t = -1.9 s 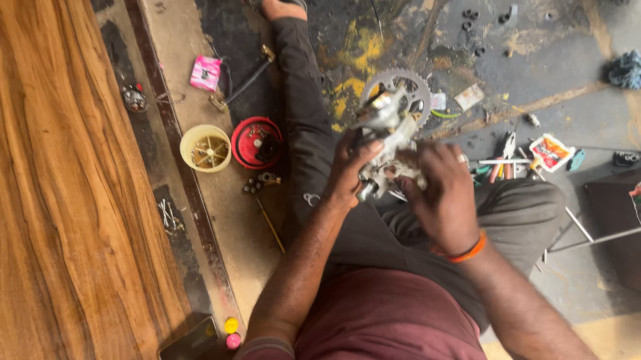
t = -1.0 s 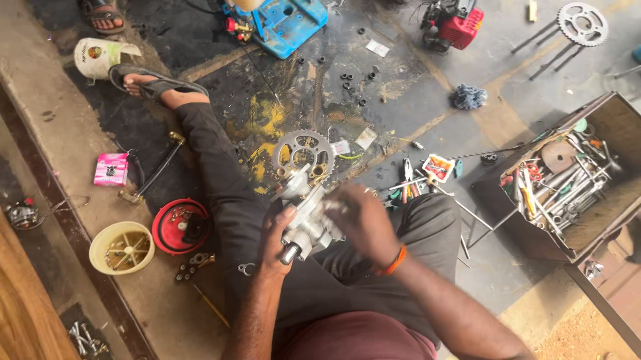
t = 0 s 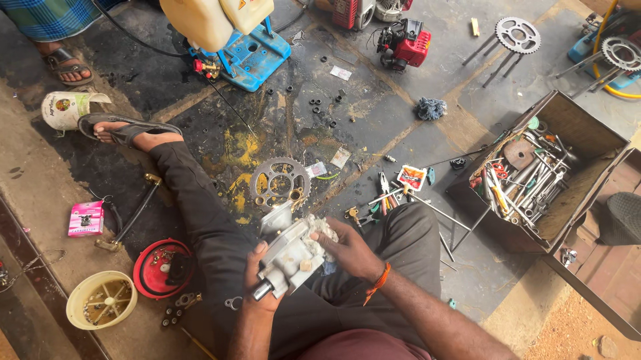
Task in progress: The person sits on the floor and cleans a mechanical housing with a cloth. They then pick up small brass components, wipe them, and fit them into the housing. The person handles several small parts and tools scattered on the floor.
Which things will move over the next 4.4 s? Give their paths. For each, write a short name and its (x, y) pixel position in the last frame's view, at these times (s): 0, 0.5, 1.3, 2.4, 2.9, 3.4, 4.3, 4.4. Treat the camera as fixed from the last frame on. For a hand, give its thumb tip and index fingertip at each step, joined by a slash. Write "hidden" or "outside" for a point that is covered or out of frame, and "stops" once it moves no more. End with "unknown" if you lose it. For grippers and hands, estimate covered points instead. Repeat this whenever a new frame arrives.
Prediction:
silver metal pump housing: (290, 252) (288, 267) (270, 271) (284, 272) (282, 274) (278, 264) (290, 233) (308, 237)
white and blue cleaning rag: (322, 234) (336, 220) (334, 242) (369, 204) (320, 266) (374, 243) (329, 272) (312, 283)
left hand: (259, 244)/(286, 235) (253, 263)/(289, 244) (240, 258)/(278, 236) (249, 252)/(286, 236) (245, 258)/(275, 249) (243, 252)/(276, 238) (272, 247)/(287, 228) (293, 255)/(295, 227)
right hand: (312, 237)/(309, 229) (349, 236)/(341, 213) (323, 249)/(320, 239) (375, 221)/(371, 198) (329, 281)/(318, 259) (379, 229)/(359, 228) (354, 231)/(320, 239) (354, 234)/(317, 239)

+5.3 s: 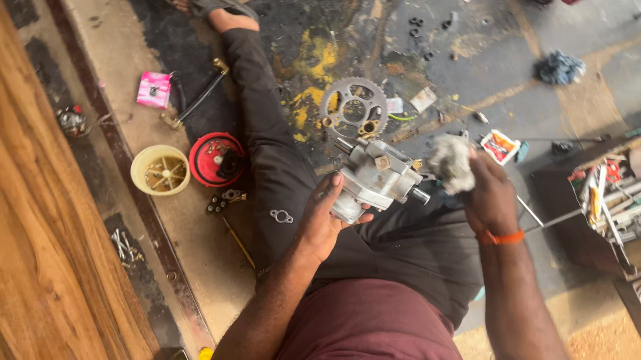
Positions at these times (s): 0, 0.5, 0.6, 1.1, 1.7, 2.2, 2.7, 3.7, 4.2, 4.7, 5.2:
silver metal pump housing: (374, 179) (374, 179) (377, 180) (371, 167) (378, 167) (365, 169) (362, 173) (376, 179) (355, 174) (293, 154) (313, 127)
white and blue cleaning rag: (452, 165) (414, 195) (414, 192) (416, 185) (403, 199) (416, 175) (416, 181) (416, 184) (472, 192) (444, 201) (415, 176)
left hand: (334, 175)/(351, 176) (348, 182)/(351, 175) (351, 184)/(352, 175) (341, 164)/(353, 165) (351, 173)/(350, 159) (330, 159)/(349, 166) (332, 160)/(352, 171) (343, 174)/(354, 177) (318, 172)/(330, 175) (263, 160)/(279, 161) (282, 128)/(292, 131)
right hand: (470, 149)/(454, 145) (412, 200)/(410, 188) (415, 196)/(414, 187) (414, 209)/(420, 195) (407, 181)/(392, 182) (416, 199)/(423, 173) (410, 204)/(413, 185) (413, 195)/(425, 181) (495, 163)/(474, 164) (456, 175)/(443, 171) (423, 147)/(414, 145)

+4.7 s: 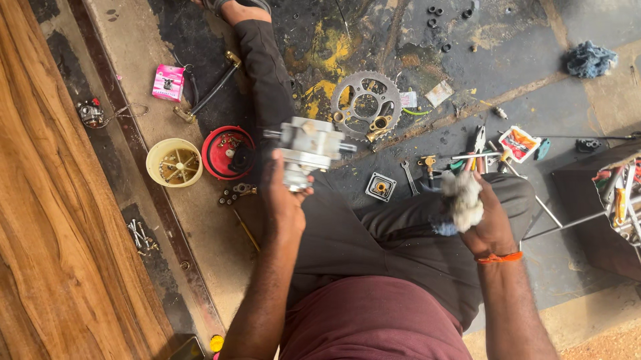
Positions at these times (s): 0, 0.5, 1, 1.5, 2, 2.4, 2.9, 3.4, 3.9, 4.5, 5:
silver metal pump housing: (307, 148) (327, 121) (374, 68) (377, 59) (392, 84) (392, 82) (386, 82) (379, 86) (382, 86) (379, 96) (376, 103)
white and blue cleaning rag: (461, 201) (431, 175) (480, 160) (461, 114) (486, 137) (450, 112) (441, 88) (436, 64) (442, 64) (390, 77) (377, 80)
left hand: (278, 152)/(293, 154) (298, 121)/(307, 124) (356, 51)/(356, 68) (354, 44)/(364, 62) (375, 61)/(375, 80) (377, 63)/(376, 83) (376, 65)/(373, 86) (375, 67)/(372, 86) (377, 69)/(373, 88) (366, 70)/(366, 89) (363, 73)/(363, 90)
right hand: (475, 175)/(461, 170) (442, 145)/(432, 143) (492, 150)/(477, 144) (477, 97)/(458, 94) (505, 115)/(488, 112) (461, 104)/(463, 96) (405, 102)/(399, 93) (385, 71)/(386, 69) (393, 81)/(393, 83) (389, 85)/(386, 77) (377, 69)/(373, 65)

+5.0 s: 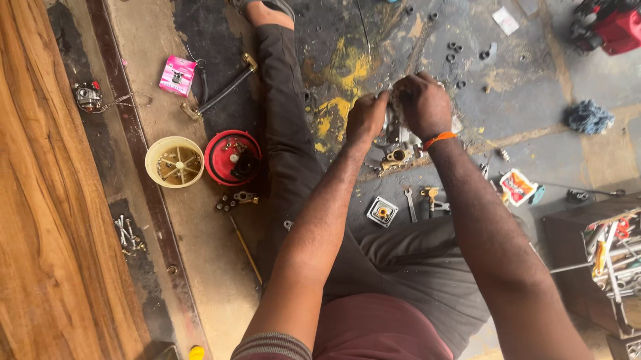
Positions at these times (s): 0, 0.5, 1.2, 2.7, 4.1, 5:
silver metal pump housing: (394, 122) (404, 109) (402, 110) (414, 108) stops
white and blue cleaning rag: (401, 100) (436, 119) (412, 121) (469, 217) (409, 235) (496, 247)
left hand: (385, 91)/(381, 107) (383, 88)/(382, 108) (383, 86)/(382, 108) (385, 83)/(368, 91) (394, 213)/(413, 216) (324, 179)/(324, 175)
right hand: (402, 90)/(398, 85) (435, 123)/(432, 120) (409, 134)/(409, 126) (481, 199)/(472, 194) (404, 225)/(411, 206) unknown

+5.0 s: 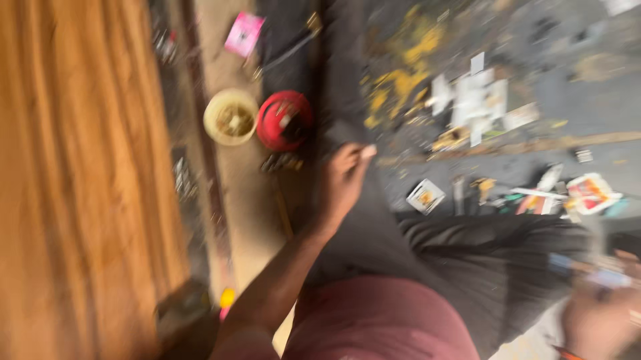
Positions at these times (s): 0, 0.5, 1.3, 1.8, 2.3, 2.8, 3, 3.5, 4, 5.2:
white and blue cleaning rag: (539, 256) (585, 272) stops
left hand: (373, 155)/(373, 152) (382, 130)/(375, 120) (374, 127)/(344, 96) (377, 117)/(332, 102) (375, 113)/(340, 105) (365, 111)/(347, 120) (365, 110)/(339, 118) (373, 111)/(367, 115) (418, 160)/(416, 153) (452, 219)/(449, 213)

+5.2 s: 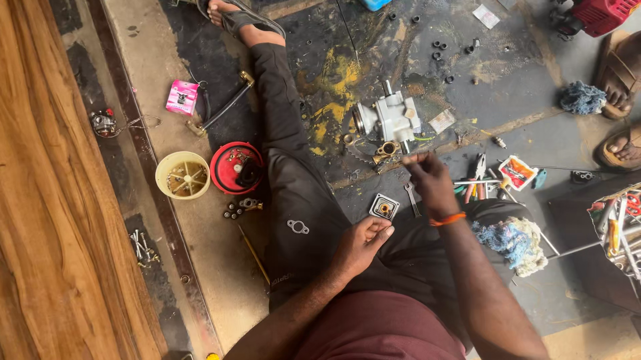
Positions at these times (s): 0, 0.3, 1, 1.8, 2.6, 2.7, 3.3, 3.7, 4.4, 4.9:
brass flanged fitting: (387, 151) (387, 151) (387, 180) (362, 218) (377, 229) (380, 228) (382, 220) (378, 221) (375, 214) (371, 218)
left hand: (390, 230)/(388, 225) (387, 230)/(384, 225) (369, 170)/(378, 165) (358, 200)/(363, 204) (373, 205)/(380, 210) (375, 206)/(382, 209) (377, 207)/(383, 208) (391, 217)/(387, 213) (391, 209)/(387, 208) (387, 212)/(384, 213)
right hand: (406, 162)/(408, 160) (384, 165)/(399, 142) (389, 186)/(394, 172) (423, 224)/(409, 217) (429, 222)/(418, 221) (421, 224)/(414, 220) (381, 239)/(381, 225) (390, 230)/(394, 224) stops

